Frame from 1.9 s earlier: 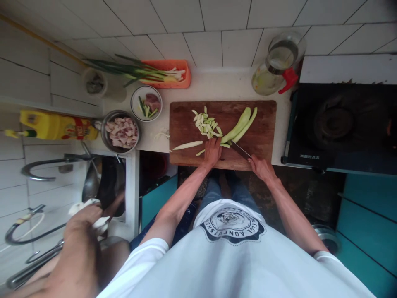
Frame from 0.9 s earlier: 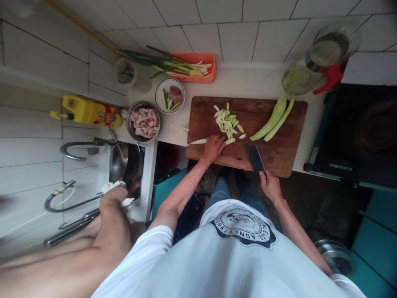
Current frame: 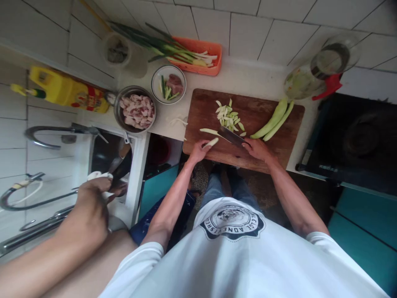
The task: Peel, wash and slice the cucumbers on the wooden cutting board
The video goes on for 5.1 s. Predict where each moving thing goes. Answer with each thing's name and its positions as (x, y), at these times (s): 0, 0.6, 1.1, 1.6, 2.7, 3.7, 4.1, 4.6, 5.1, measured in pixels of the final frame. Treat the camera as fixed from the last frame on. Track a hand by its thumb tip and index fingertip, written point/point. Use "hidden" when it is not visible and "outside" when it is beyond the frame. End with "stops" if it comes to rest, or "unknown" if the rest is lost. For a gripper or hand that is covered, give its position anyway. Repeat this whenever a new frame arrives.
steel cleaver: (232, 137) (255, 164) (249, 163) (245, 164) (238, 166) (234, 164) (232, 164) (227, 166) (225, 166)
short green cucumber strip: (211, 143) (231, 153) stops
left hand: (212, 144)/(211, 142) (236, 154)/(236, 150) (235, 155)/(237, 151) (234, 155)/(237, 151) (228, 153)/(231, 152) (221, 154)/(223, 152) (219, 156)/(220, 154) (217, 156)/(219, 155) (213, 156)/(216, 157)
right hand: (243, 144)/(244, 147) (256, 174)/(254, 178) (249, 171)/(247, 174) (245, 173)/(244, 176) (238, 174)/(238, 178) (234, 172)/(235, 177) (233, 173)/(234, 177) (229, 175)/(231, 179) (227, 175)/(229, 179)

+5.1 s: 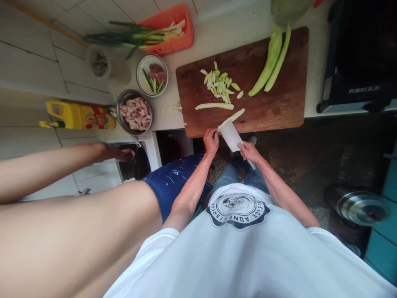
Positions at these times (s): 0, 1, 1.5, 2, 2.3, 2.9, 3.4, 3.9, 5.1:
steel cleaver: (231, 137) (240, 130) (262, 116) (256, 115) (253, 110) (250, 107) (244, 114) (241, 116) (237, 114)
short green cucumber strip: (232, 118) (228, 120) (231, 117) (215, 112) (212, 115) (214, 117) (219, 114) stops
pale cucumber strip: (215, 105) (215, 105) (215, 105) (216, 106) (216, 111) (216, 112) (217, 111) (215, 112) (212, 113)
left hand: (216, 131)/(219, 131) (181, 107)/(180, 106) (229, 120)/(230, 119) (217, 114)/(216, 103) (222, 118)/(220, 110) (205, 124)/(198, 113) (213, 120)/(205, 106) (224, 115)/(225, 107) (222, 116)/(226, 111)
right hand: (236, 144)/(240, 149) (250, 137)/(255, 144) (271, 126)/(271, 133) (267, 124)/(267, 130) (263, 121)/(264, 127) (261, 121)/(261, 120) (253, 128)/(252, 125) (252, 124)/(250, 118) (249, 121)/(249, 122)

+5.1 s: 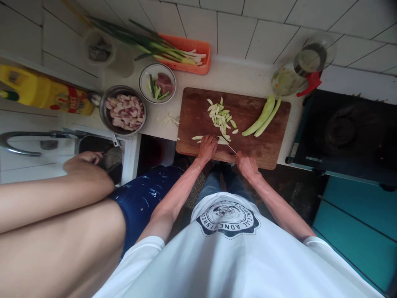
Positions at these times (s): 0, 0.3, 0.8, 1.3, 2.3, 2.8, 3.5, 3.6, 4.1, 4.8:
steel cleaver: (229, 147) (230, 143) (224, 145) (221, 145) (219, 140) (214, 141) (212, 142) (213, 140) (208, 143) (207, 144)
short green cucumber strip: (212, 142) (211, 142) (209, 142) (206, 141) (206, 142) (203, 142) (200, 142) (201, 142) (197, 141) (196, 141)
pale cucumber strip: (208, 137) (207, 137) (204, 138) (203, 137) (203, 138) (201, 138) (198, 139) (198, 139) hidden hidden
left hand: (216, 144)/(220, 140) (215, 144)/(219, 140) (214, 144)/(218, 141) (212, 143)/(215, 141) (207, 143)/(210, 141) (207, 143)/(209, 142) (202, 143)/(205, 141) (200, 143)/(203, 140) (196, 142)/(199, 138) (193, 142)/(196, 139)
right hand: (238, 156)/(237, 156) (236, 154)/(237, 155) (232, 154)/(232, 155) (229, 154)/(230, 155) (226, 152)/(228, 153) (223, 152)/(225, 153) (219, 152)/(222, 152) (220, 151)/(222, 152) (217, 152)/(219, 153) (215, 152)/(217, 153)

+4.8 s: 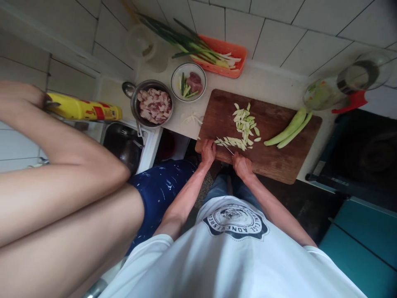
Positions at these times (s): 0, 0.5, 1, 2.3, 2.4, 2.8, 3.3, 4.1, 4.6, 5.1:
steel cleaver: (226, 147) (227, 153) (221, 147) (248, 133) (258, 139) (304, 158) (306, 163) (283, 166) (278, 167) (276, 167)
long narrow cucumber strip: (297, 132) (297, 132) (297, 132) (297, 132) (297, 132) (297, 132) (294, 135) (254, 152) stops
left hand: (213, 143)/(216, 141) (212, 141)/(213, 140) (209, 142)/(211, 140) (230, 124)/(230, 118) (231, 126)/(230, 120) (286, 138)/(285, 136) (282, 152)/(280, 147) (250, 162)/(255, 152) (266, 172)/(275, 159) (266, 173)/(274, 158)
right hand: (234, 157)/(235, 158) (236, 162)/(237, 162) (231, 155)/(231, 155) (264, 142)/(262, 142) (272, 150)/(269, 150) (303, 173)/(296, 175) (307, 177)/(299, 178) (283, 174)/(278, 180) (277, 175)/(273, 180) (275, 175)/(269, 180)

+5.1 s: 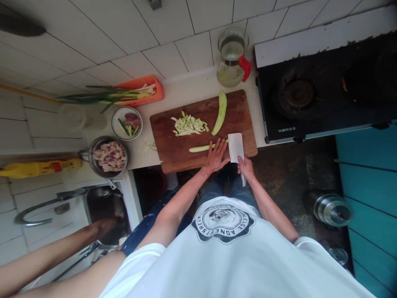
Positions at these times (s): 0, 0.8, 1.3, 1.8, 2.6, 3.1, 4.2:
steel cleaver: (236, 148) (231, 151) (229, 153) (225, 153) (214, 156) (211, 157) (201, 160)
left hand: (230, 158)/(228, 142) (231, 159)/(228, 142) (209, 155)/(208, 144) (210, 155)/(207, 144) (211, 157)/(202, 143) (192, 155)/(190, 148) (191, 154)/(193, 151)
right hand: (237, 155)/(239, 162) (231, 160)/(233, 166) (230, 160)/(232, 166) (225, 160)/(228, 167) (215, 164)/(217, 170) (211, 164)/(214, 171) (202, 167)/(204, 173)

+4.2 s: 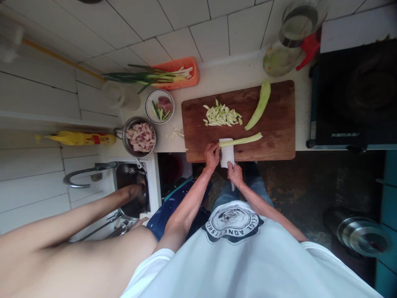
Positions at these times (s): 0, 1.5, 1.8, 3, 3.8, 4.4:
steel cleaver: (227, 154) (250, 153) (255, 150) (266, 141) (269, 140) (266, 140)
left hand: (219, 146)/(221, 143) (217, 131)/(219, 140) (213, 136)/(212, 139) (233, 149)/(231, 143) (229, 150)/(228, 144) (239, 151)/(236, 142)
right hand: (229, 161)/(227, 168) (256, 163)/(257, 168) (263, 160)/(263, 165) (282, 148)/(282, 148) (282, 150)/(282, 150) (279, 149)/(278, 151)

